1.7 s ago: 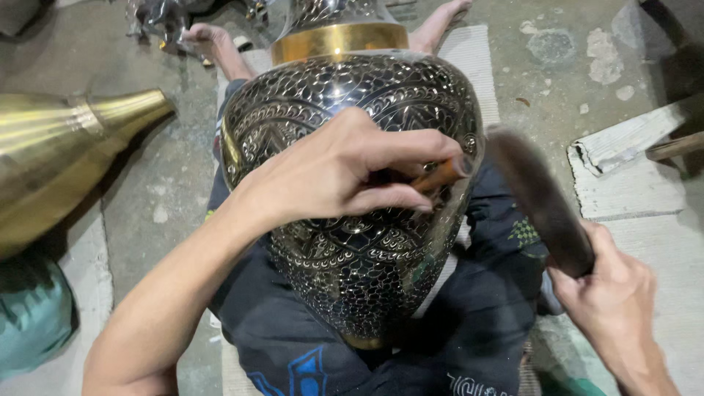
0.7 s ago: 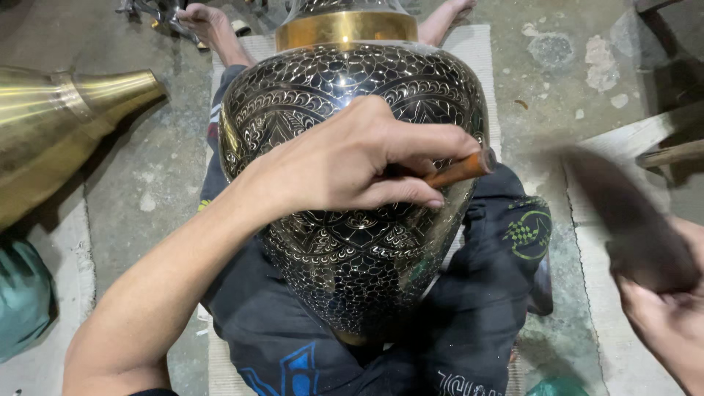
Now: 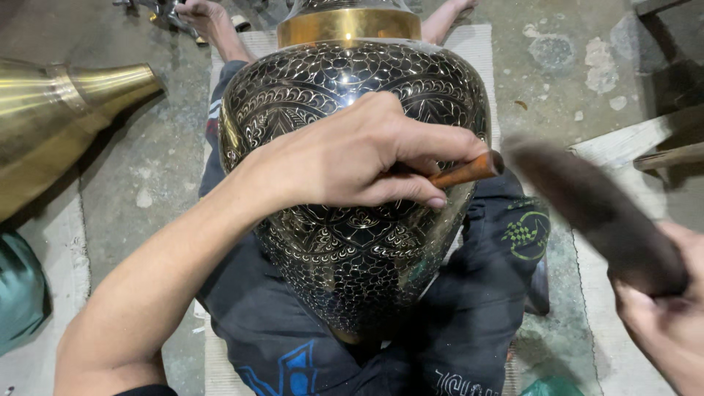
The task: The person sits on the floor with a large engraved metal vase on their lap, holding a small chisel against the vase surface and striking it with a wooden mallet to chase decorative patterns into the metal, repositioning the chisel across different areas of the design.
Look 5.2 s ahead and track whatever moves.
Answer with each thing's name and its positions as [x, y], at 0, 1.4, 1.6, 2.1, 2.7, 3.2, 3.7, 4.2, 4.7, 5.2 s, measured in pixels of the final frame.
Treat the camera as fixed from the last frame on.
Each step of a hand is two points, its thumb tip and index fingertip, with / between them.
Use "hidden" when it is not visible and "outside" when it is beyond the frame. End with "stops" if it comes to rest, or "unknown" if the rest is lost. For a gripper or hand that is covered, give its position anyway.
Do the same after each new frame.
small chisel with orange handle: [464, 173] [465, 150] [462, 154] [385, 132] [386, 143] [382, 150] [377, 145] [376, 143] stops
dark wooden mallet stick: [600, 215] [600, 186] [625, 282] [545, 186] [691, 60] [536, 109] [622, 50] [466, 90] [460, 91] [703, 27]
left hand: [441, 200]/[486, 157] [449, 189]/[480, 135] [445, 190]/[478, 137] [410, 170]/[397, 108] [400, 161]/[385, 111] [391, 167]/[386, 142] [390, 159]/[377, 125] [394, 157]/[379, 121] [383, 160]/[377, 143] [399, 154]/[384, 110]
right hand: [606, 266]/[622, 248] [596, 249]/[618, 220] [639, 247]/[638, 255] [600, 237]/[612, 213] [639, 170]/[634, 125] [644, 141]/[636, 91] [662, 133]/[630, 86] [620, 132]/[589, 58] [614, 121]/[577, 46] [604, 109]/[592, 21]

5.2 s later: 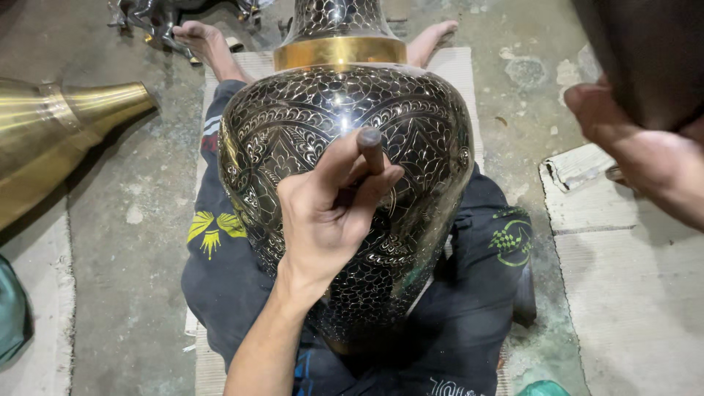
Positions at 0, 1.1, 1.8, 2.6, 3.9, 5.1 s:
small chisel with orange handle: [373, 153] [362, 101] [350, 115] [339, 116] [334, 116] [367, 103]
dark wooden mallet stick: [649, 55] [510, 155] [521, 35] [484, 100] [384, 27] [483, 139]
left hand: [391, 167]/[376, 126] [382, 136]/[375, 95] [369, 139]/[353, 83] [365, 136]/[347, 96] [358, 141]/[347, 108] [380, 135]/[378, 80]
right hand: [573, 125]/[557, 48] [568, 203]/[568, 168] [589, 129]/[568, 99] [577, 135]/[543, 90] [515, 97]/[469, 42] [561, 169]/[532, 125]

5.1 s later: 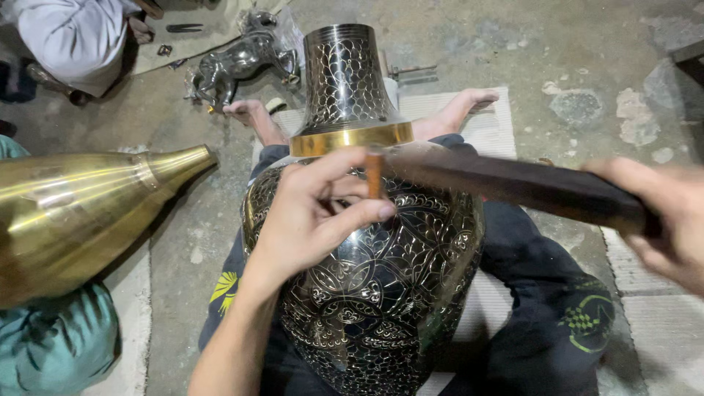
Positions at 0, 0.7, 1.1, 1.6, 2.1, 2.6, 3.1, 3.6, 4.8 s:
small chisel with orange handle: [374, 177] [375, 183] [373, 179] [368, 179] [370, 178] [378, 176] [394, 176] [427, 201] [424, 203]
dark wooden mallet stick: [523, 187] [643, 108] [516, 198] [538, 132] [518, 174] [628, 121] [565, 182] [536, 249] [565, 230]
left hand: [388, 208]/[385, 155] [376, 220]/[390, 168] [373, 213]/[386, 163] [368, 211]/[381, 163] [374, 211]/[389, 163] [378, 212]/[395, 166] [400, 214]/[417, 174] [419, 236]/[431, 222] [405, 242]/[435, 195]
right hand: [620, 224]/[579, 174] [595, 207]/[594, 206] [582, 252]/[562, 196] [580, 222]/[586, 156] [580, 230]/[565, 179] [588, 225]/[598, 209] [609, 262]/[603, 217] [587, 312]/[587, 266] [613, 288]/[619, 237]

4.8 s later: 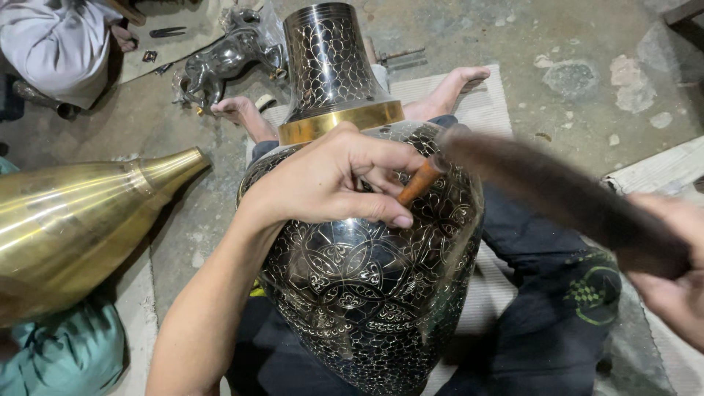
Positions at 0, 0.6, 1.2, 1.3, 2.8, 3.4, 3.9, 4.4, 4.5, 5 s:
small chisel with orange handle: [419, 183] [419, 181] [424, 179] [423, 180] [422, 178] [428, 194] [425, 187] [428, 186] stops
dark wooden mallet stick: [567, 204] [576, 201] [658, 228] [573, 203] [528, 228] [642, 234] [516, 232] [585, 228] [591, 223] [620, 208]
left hand: [403, 224]/[430, 173] [407, 219]/[438, 171] [414, 215]/[442, 182] [413, 216]/[440, 182] [401, 212]/[438, 188] [402, 228]/[430, 206] [404, 220]/[445, 191] [405, 219]/[448, 182] [408, 215]/[449, 181] [408, 214]/[447, 185]
right hand: [620, 258]/[622, 205] [632, 258]/[609, 226] [613, 250]/[616, 247] [609, 251]/[609, 245] [575, 281]/[578, 236] [573, 272]/[598, 256] [557, 284]/[563, 235] [571, 276]/[599, 249] [570, 283]/[595, 258] [577, 269]/[615, 238]

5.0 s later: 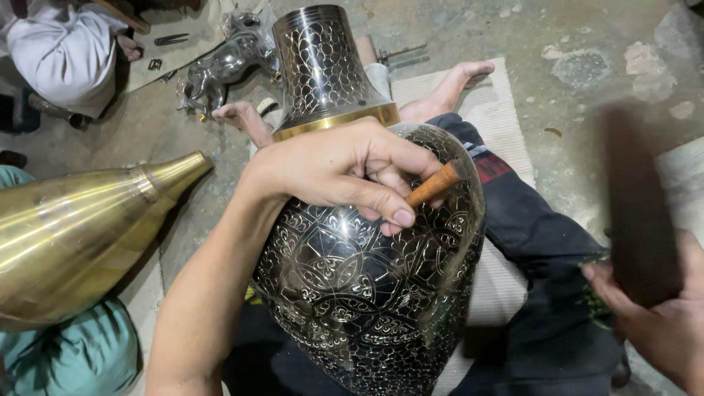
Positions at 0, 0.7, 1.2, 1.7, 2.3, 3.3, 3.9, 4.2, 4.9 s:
small chisel with orange handle: [430, 187] [431, 187] [432, 186] [445, 177] [449, 193] [444, 178] [442, 186] [445, 177] [445, 173]
dark wooden mallet stick: [638, 207] [566, 217] [562, 220] [534, 237] [574, 235] [581, 220] [662, 243] [545, 230] [543, 232]
left hand: [406, 220]/[447, 188] [410, 217]/[453, 189] [412, 217]/[450, 194] [416, 214]/[464, 172] [420, 220]/[482, 184] [419, 211]/[466, 186] [405, 218]/[459, 186] [419, 211]/[470, 183] [423, 205]/[476, 176]
right hand: [592, 272]/[633, 238] [587, 273]/[606, 253] [593, 275]/[610, 250] [575, 296]/[579, 246] [573, 291]/[599, 262] [570, 280]/[599, 249] [579, 272]/[598, 265] [575, 297]/[580, 248] [581, 301]/[579, 247]

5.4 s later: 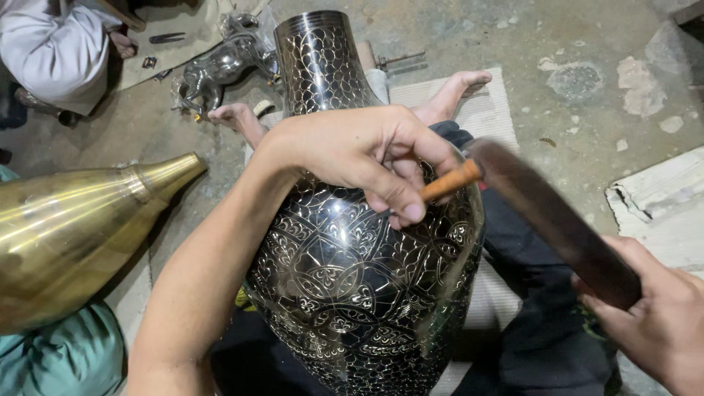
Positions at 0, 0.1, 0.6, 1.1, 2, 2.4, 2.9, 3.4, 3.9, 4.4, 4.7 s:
small chisel with orange handle: [445, 184] [445, 178] [445, 177] [466, 162] [477, 218] [470, 222] [468, 215] [469, 209] [467, 220] [462, 211] [465, 205]
dark wooden mallet stick: [556, 222] [600, 214] [674, 210] [556, 232] [558, 289] [615, 283] [552, 284] [631, 262] [560, 275] [646, 272] [627, 265]
left hand: [420, 220]/[466, 194] [423, 213]/[472, 184] [423, 211]/[470, 185] [438, 198]/[488, 159] [446, 236]/[496, 233] [435, 243]/[489, 228] [430, 247]/[460, 230] [438, 232]/[471, 221] [434, 244]/[454, 239] [423, 243]/[468, 220] [438, 231]/[451, 228]
right hand: [577, 291]/[590, 252] [576, 280]/[604, 262] [594, 280]/[617, 259] [549, 296]/[579, 265] [524, 319]/[545, 310] [519, 319]/[537, 315] [538, 318]/[566, 298] [541, 318]/[561, 315] [539, 314]/[568, 294] [548, 308]/[571, 303] [539, 312]/[562, 304]

